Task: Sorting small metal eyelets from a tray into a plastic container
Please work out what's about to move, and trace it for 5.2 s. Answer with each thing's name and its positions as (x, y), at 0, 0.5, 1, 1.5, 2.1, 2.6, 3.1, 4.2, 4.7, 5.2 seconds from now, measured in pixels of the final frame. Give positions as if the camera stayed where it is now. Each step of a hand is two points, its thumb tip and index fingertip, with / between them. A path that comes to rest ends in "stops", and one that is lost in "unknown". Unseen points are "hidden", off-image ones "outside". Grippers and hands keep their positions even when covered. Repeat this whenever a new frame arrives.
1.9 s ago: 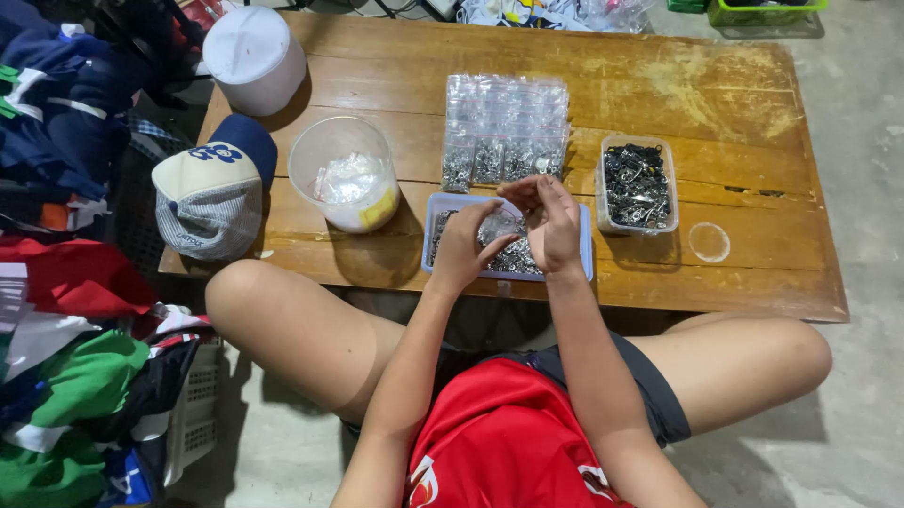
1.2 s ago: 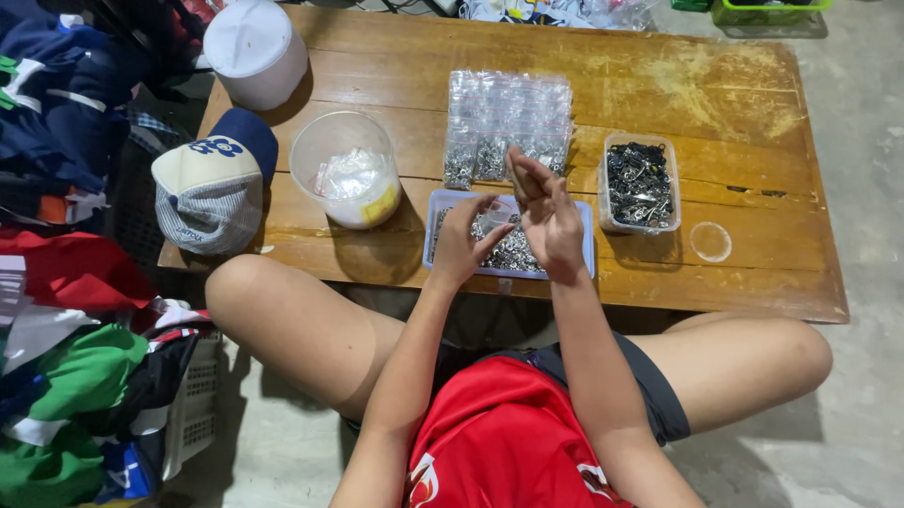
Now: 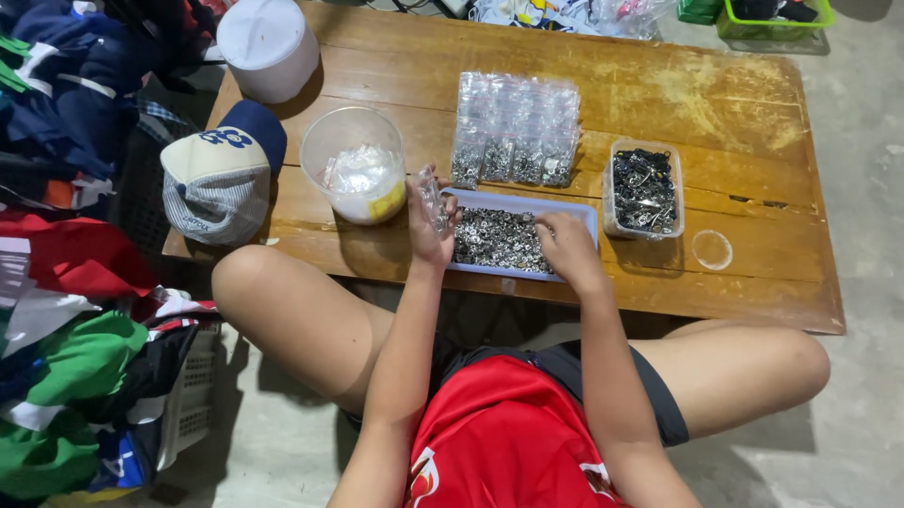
small clear zip bag with eyelets: (435, 206) (436, 206) (440, 207) (455, 198) (459, 195) (462, 198) (475, 206) (509, 234) (513, 238) (509, 229)
handful of metal eyelets: hidden hidden hidden hidden hidden (515, 226) (527, 232) (558, 214) hidden hidden
left hand: (408, 184)/(433, 168) (411, 186)/(440, 170) (420, 186)/(443, 171) (456, 191)/(462, 173) (465, 196)/(465, 171) (472, 197)/(468, 171) (495, 207)/(486, 178) (527, 249)/(519, 214) (527, 254)/(520, 217) (526, 241)/(517, 209)
right hand: (538, 227)/(533, 219) (528, 250)/(523, 239) (491, 241)/(489, 226) (483, 248)/(484, 249) (500, 244)/(491, 238) (502, 233)/(506, 218) (528, 217)/(521, 208) (576, 194)/(562, 193) (552, 203)/(533, 200) (580, 197)/(549, 184)

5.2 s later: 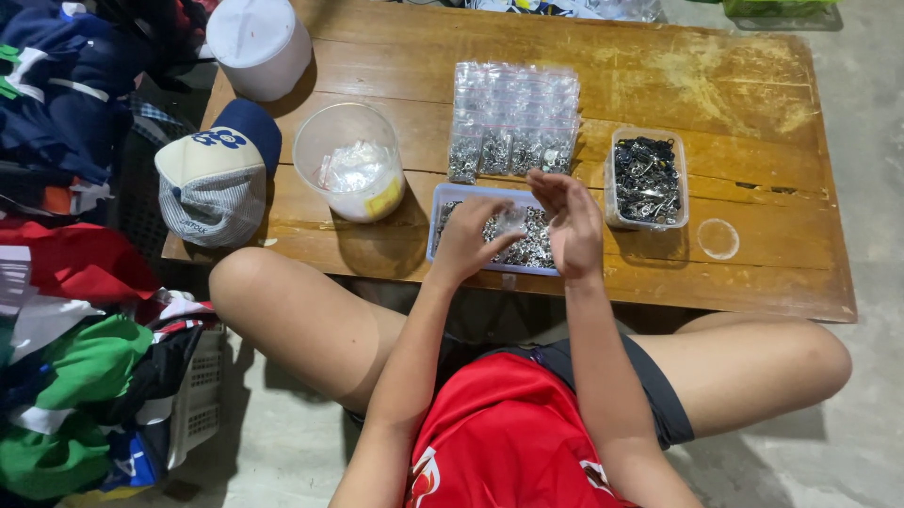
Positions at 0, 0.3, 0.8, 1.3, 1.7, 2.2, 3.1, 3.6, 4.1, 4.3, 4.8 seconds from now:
small clear zip bag with eyelets: (507, 223) (452, 206) (444, 200) (454, 189) (462, 190) (460, 190) (453, 196) (457, 197) (454, 199) (467, 193) (484, 207)
left hand: (524, 236)/(515, 202) (427, 185)/(455, 165) (411, 180)/(460, 164) (464, 202)/(453, 158) (471, 218)/(464, 164) (477, 198)/(465, 172) (445, 184)/(455, 165) (439, 177)/(463, 165) (439, 178)/(456, 166) (483, 194)/(472, 167) (509, 212)/(497, 184)
right hand: (579, 190)/(546, 177) (514, 223)/(514, 214) (513, 240)/(508, 233) (524, 227)/(516, 220) (520, 226)/(517, 216) (520, 227)/(518, 215) (528, 227)/(518, 216) (530, 223)/(522, 214) (522, 227)/(513, 221) (520, 224)/(516, 224) (516, 226)/(516, 230)

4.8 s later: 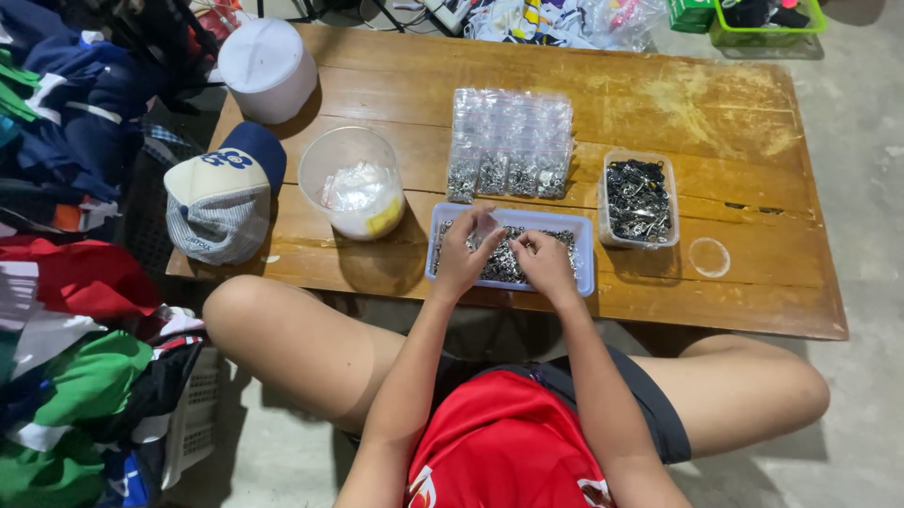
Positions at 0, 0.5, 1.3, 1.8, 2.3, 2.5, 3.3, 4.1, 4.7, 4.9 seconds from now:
small clear zip bag with eyelets: (482, 227) (480, 229) (489, 231) (492, 233) (495, 234) (499, 238) (511, 245) (490, 264) (468, 241) (462, 240)
left hand: (506, 232)/(494, 205) (498, 233)/(499, 205) (511, 239)/(500, 209) (516, 243)/(502, 210) (519, 243)/(505, 214) (523, 249)/(510, 215) (526, 262)/(518, 228) (509, 267)/(480, 255) (488, 244)/(480, 249) (458, 236)/(461, 230)
right hand: (512, 245)/(513, 249) (518, 242)/(517, 244) (524, 236)/(522, 239) (526, 234)/(523, 234) (554, 221)/(547, 221) (568, 205)/(557, 204) (549, 201)/(528, 209) (483, 291)/(486, 255) (497, 262)/(505, 244) (492, 263)/(509, 253)

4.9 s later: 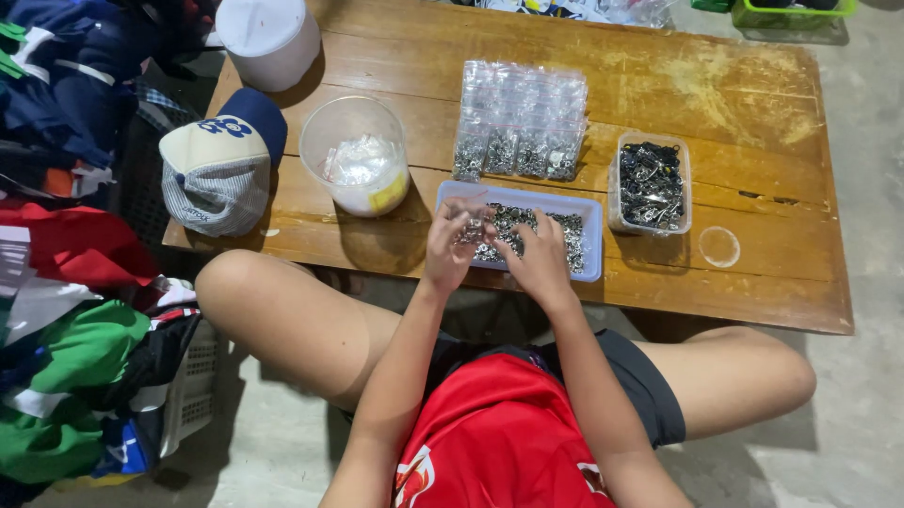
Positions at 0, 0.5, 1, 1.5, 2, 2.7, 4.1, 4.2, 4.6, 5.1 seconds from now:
small clear zip bag with eyelets: (468, 219) (471, 201) (465, 208) (465, 206) (469, 207) (485, 213) (495, 211) (498, 213) (511, 220) (515, 222)
handful of metal eyelets: hidden hidden hidden hidden hidden hidden (564, 212) (564, 206) (559, 189) (541, 193)
left hand: (464, 214)/(466, 208) (451, 192)/(477, 170) (447, 196)/(475, 181) (450, 195)/(468, 184) (459, 200)/(477, 183) (503, 216)/(494, 187) (510, 220)/(499, 191) (514, 224)/(502, 193) (525, 233)/(509, 200) (530, 240)/(516, 202)
right hand: (496, 244)/(514, 234) (507, 247)/(504, 241) (517, 242)/(512, 234) (521, 240)/(513, 220) (522, 240)/(514, 225) (526, 233)/(521, 220) (572, 193)/(568, 186) (576, 185)/(572, 181) (570, 167)/(561, 167) (557, 171)/(537, 176)

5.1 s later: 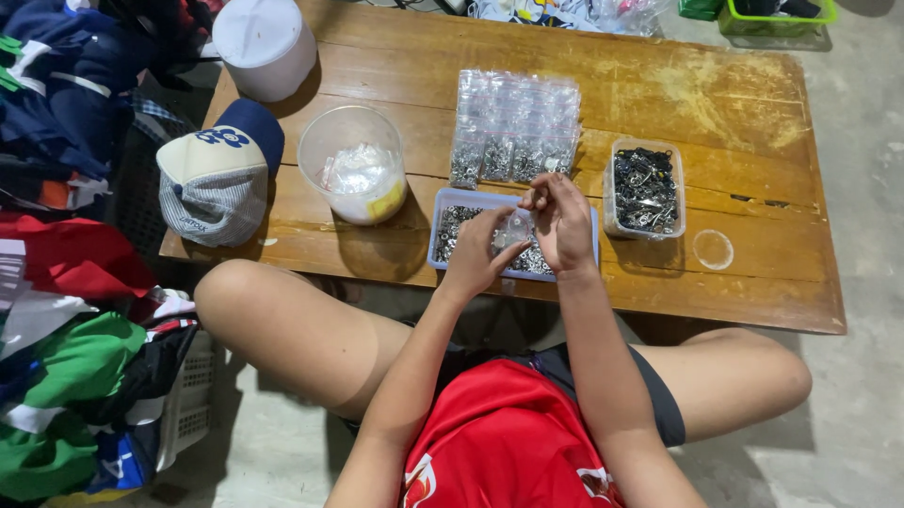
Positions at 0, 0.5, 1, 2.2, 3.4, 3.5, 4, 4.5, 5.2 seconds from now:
small clear zip bag with eyelets: (514, 229) (516, 228) (460, 214) (497, 218) (498, 223) (507, 229) (501, 236) (509, 230) (531, 171)
left hand: (529, 245)/(514, 209) (530, 244)/(515, 208) (430, 194)/(461, 177) (512, 229)/(507, 199) (500, 226)/(509, 202) (501, 230)/(520, 213) (482, 217)/(512, 211) (513, 230)/(509, 216) (484, 210)/(485, 199)
right hand: (555, 178)/(535, 183) (554, 183)/(529, 188) (512, 234)/(511, 219) (550, 222)/(557, 211) (516, 243)/(521, 212) (507, 251)/(517, 209) (499, 260)/(511, 205) (512, 238)/(520, 222) (534, 204)/(540, 188)

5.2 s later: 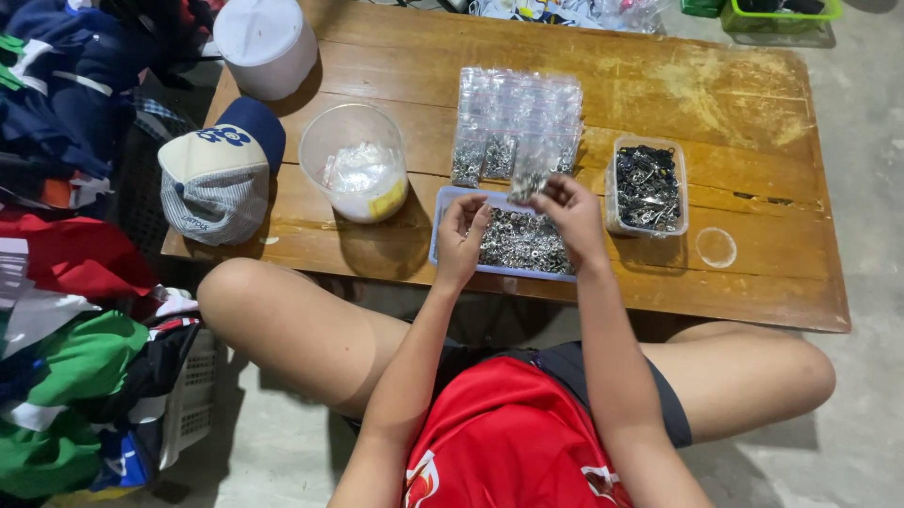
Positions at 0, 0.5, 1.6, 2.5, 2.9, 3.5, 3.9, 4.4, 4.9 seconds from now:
small clear zip bag with eyelets: (533, 171) (502, 165) stops
small empty clear zip bag: hidden hidden hidden hidden hidden hidden (361, 112) (529, 225) (527, 214)
left hand: (485, 210)/(486, 199) (481, 207)/(482, 195) (471, 201)/(478, 194) (386, 152)/(378, 141) (386, 176)/(382, 155) (378, 163)/(360, 136) (382, 133)/(362, 128) (522, 245)/(507, 226) (509, 199)/(501, 187)
right hand: (536, 204)/(541, 188) (505, 181)/(511, 171) (501, 162)/(502, 157) (597, 187)/(588, 182) (605, 199)/(597, 194) (603, 202)/(596, 197) (594, 211)/(588, 203) (545, 232)/(542, 221) (557, 223)/(557, 227)

